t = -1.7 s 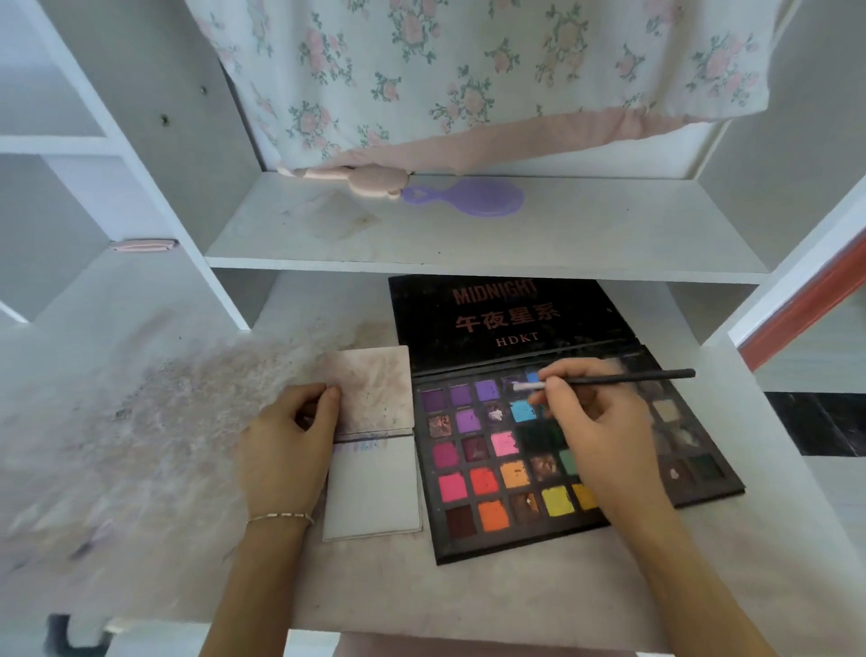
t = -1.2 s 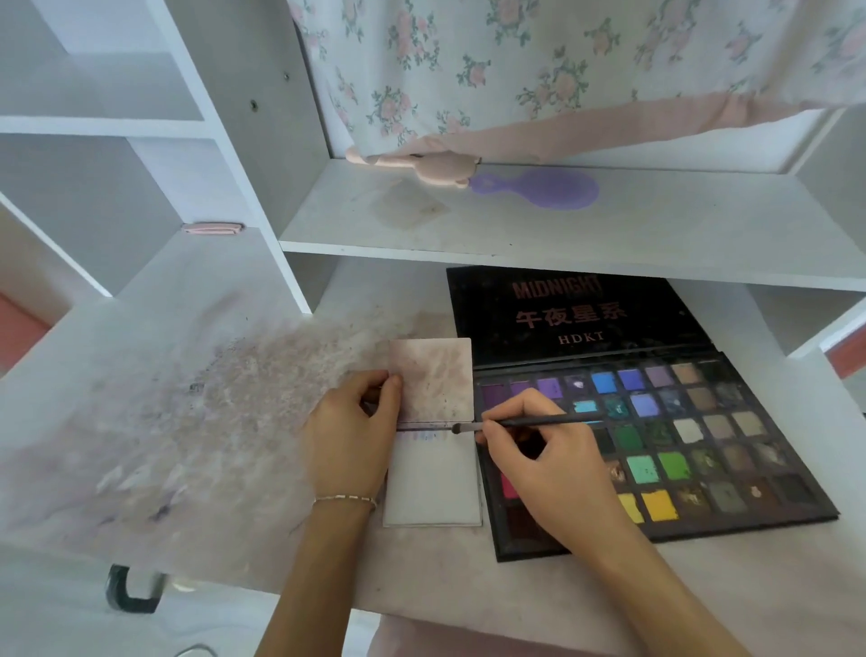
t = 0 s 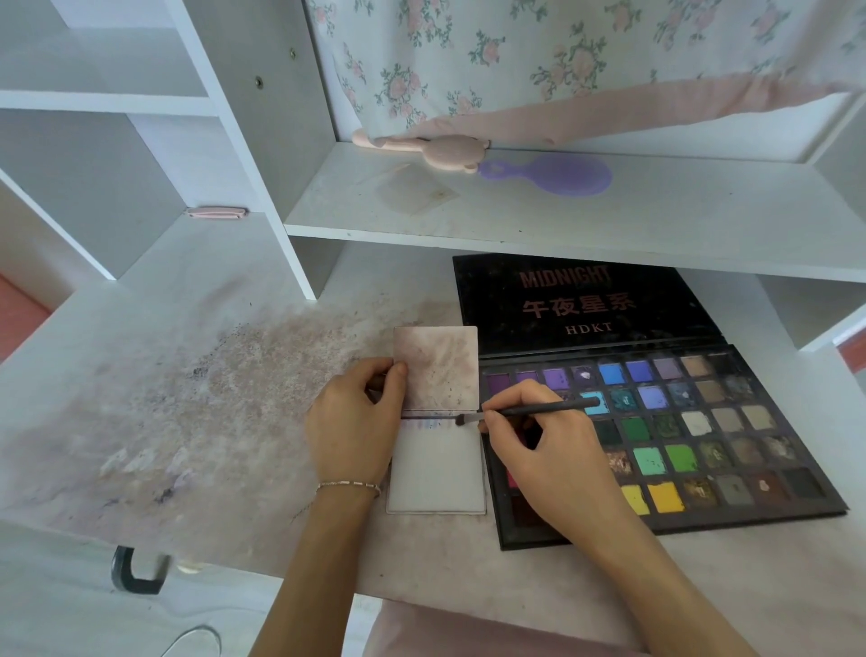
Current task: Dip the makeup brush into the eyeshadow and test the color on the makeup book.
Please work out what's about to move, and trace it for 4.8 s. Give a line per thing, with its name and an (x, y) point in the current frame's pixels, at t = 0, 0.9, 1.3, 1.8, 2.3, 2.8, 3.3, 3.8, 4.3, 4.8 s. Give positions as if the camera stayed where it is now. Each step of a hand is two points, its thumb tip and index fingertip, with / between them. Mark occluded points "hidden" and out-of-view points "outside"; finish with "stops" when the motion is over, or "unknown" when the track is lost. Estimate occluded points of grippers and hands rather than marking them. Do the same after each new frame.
black makeup brush: (528, 409) (559, 399) (619, 399) (593, 380) (585, 387) (582, 388) (583, 387) (587, 394) (480, 429) (471, 434)
left hand: (396, 359)/(402, 364) (396, 359)/(402, 364) (395, 361)/(400, 368) (404, 365)/(409, 374) (404, 363)/(409, 373) (403, 365)/(408, 372) (404, 363)/(409, 371) (404, 368)/(410, 377) stops
right hand: (482, 415)/(481, 417) (508, 395)/(499, 394) (567, 389)/(548, 394) (546, 389)/(534, 399) (536, 395)/(531, 409) (535, 396)/(529, 412) (535, 396)/(530, 412) (528, 399)/(519, 402) (435, 438)/(434, 448) (428, 443)/(426, 450)

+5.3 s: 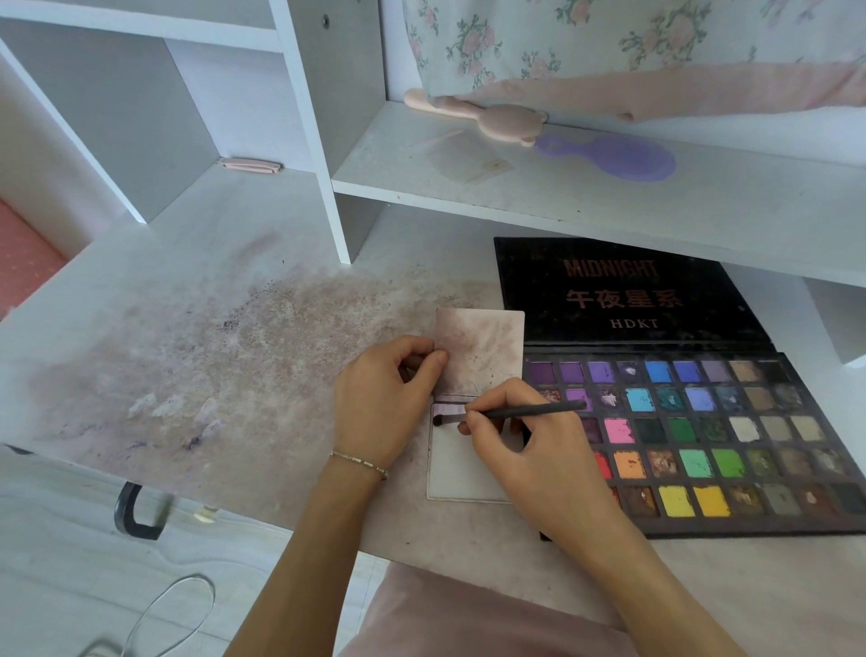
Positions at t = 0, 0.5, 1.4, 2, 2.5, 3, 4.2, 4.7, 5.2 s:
black makeup brush: (509, 412) (509, 411) (508, 417) (683, 387) (665, 379) (655, 379) (522, 411) (517, 415) (516, 416)
right hand: (465, 417)/(462, 424) (466, 417)/(463, 422) (463, 420)/(463, 428) (618, 380)/(605, 378) (604, 381)/(598, 395) (599, 384)/(596, 399) (472, 416)/(473, 422) stops

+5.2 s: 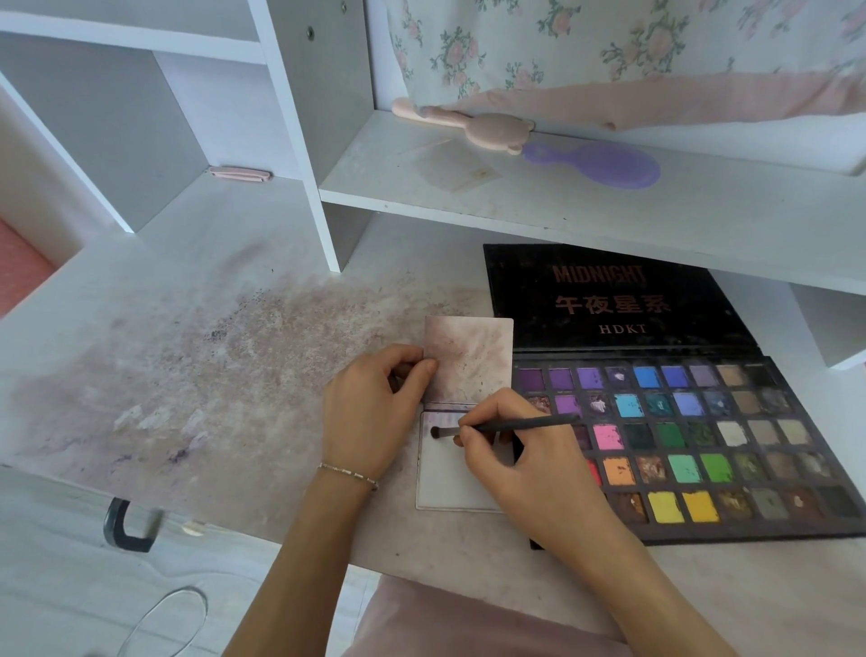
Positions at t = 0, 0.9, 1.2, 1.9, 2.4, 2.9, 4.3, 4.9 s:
black makeup brush: (505, 424) (503, 422) (503, 422) (545, 413) (716, 388) (686, 382) (643, 385) (520, 418)
right hand: (458, 430)/(456, 431) (457, 428)/(455, 431) (457, 428)/(458, 430) (484, 411)/(478, 410) (639, 382)/(631, 387) (628, 387)/(620, 399) (577, 392)/(567, 396) (472, 421)/(473, 427)

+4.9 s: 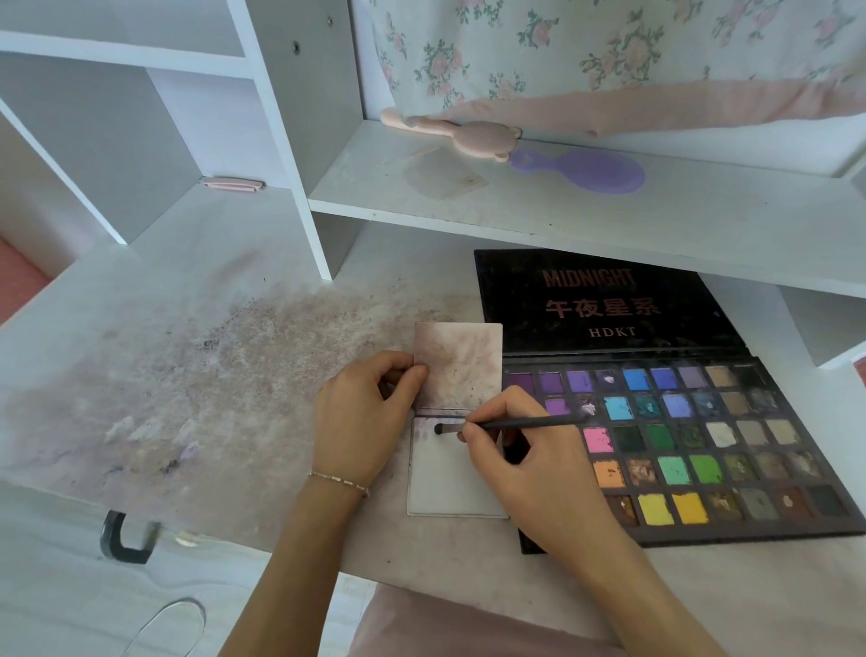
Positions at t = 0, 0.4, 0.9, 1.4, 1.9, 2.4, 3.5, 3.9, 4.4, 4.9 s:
black makeup brush: (509, 423) (503, 426) (502, 428) (502, 429) (503, 429) (501, 428) (739, 388) (703, 384) (702, 385) (710, 386)
right hand: (462, 426)/(462, 432) (454, 430)/(458, 437) (454, 431)/(458, 434) (454, 432)/(458, 438) (451, 432)/(459, 437) (454, 431)/(459, 436) (674, 378)/(654, 383) (645, 386)/(637, 399) (645, 387)/(638, 402) (648, 387)/(644, 400)

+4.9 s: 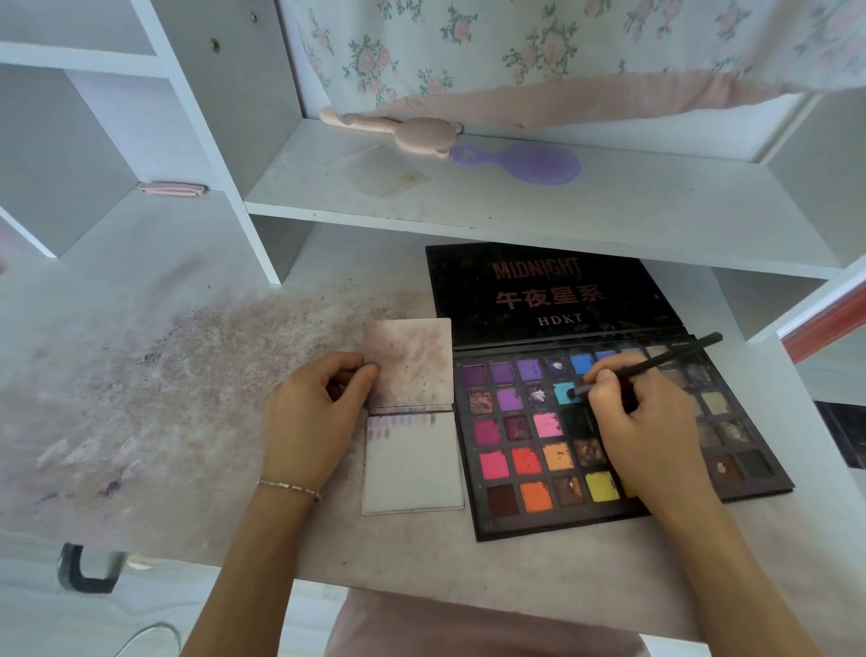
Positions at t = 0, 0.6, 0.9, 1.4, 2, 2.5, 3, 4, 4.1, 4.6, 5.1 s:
black makeup brush: (644, 366) (475, 411) (464, 418) (460, 423) (461, 419) (460, 417) (460, 417) (622, 384) (651, 381) (698, 357) (665, 365)
right hand: (591, 370)/(585, 383) (422, 415)/(416, 418) (416, 424)/(409, 428) (415, 431)/(406, 431) (416, 428)/(408, 428) (416, 426)/(408, 426) (416, 426)/(408, 425) (562, 377)/(550, 371) (587, 372)/(576, 368) (635, 359)/(628, 363) (610, 371)/(605, 375)

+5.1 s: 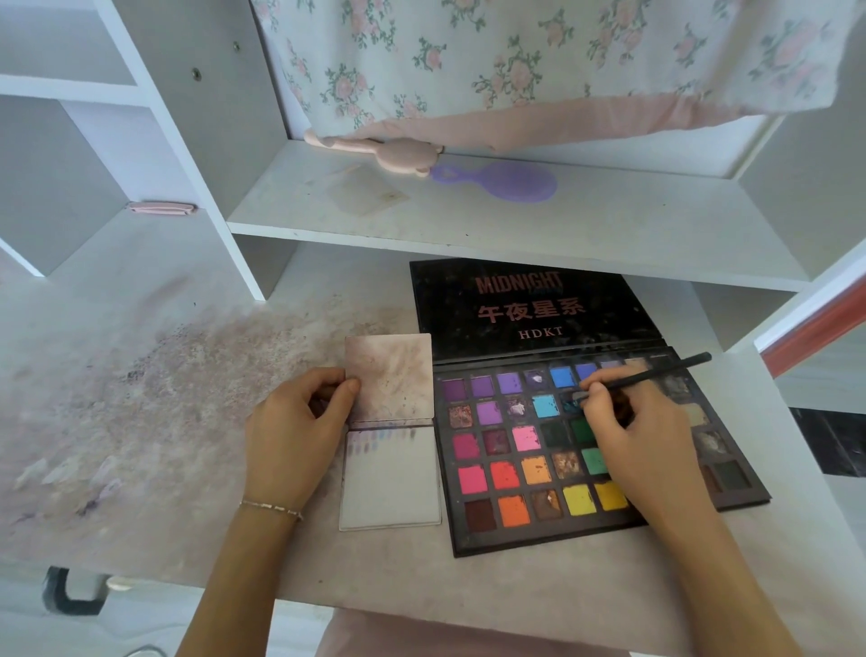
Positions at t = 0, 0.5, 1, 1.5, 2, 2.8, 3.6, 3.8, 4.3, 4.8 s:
black makeup brush: (639, 378) (639, 379) (648, 379) (489, 409) (448, 431) (444, 431) (443, 433) (443, 436) (443, 434) (583, 405)
right hand: (587, 384)/(580, 388) (586, 384)/(579, 389) (588, 383)/(583, 388) (438, 421)/(435, 423) (402, 437)/(400, 444) (401, 438)/(400, 440) (399, 440)/(399, 441) (398, 441)/(397, 443) (400, 439)/(398, 444) (520, 392)/(505, 389)

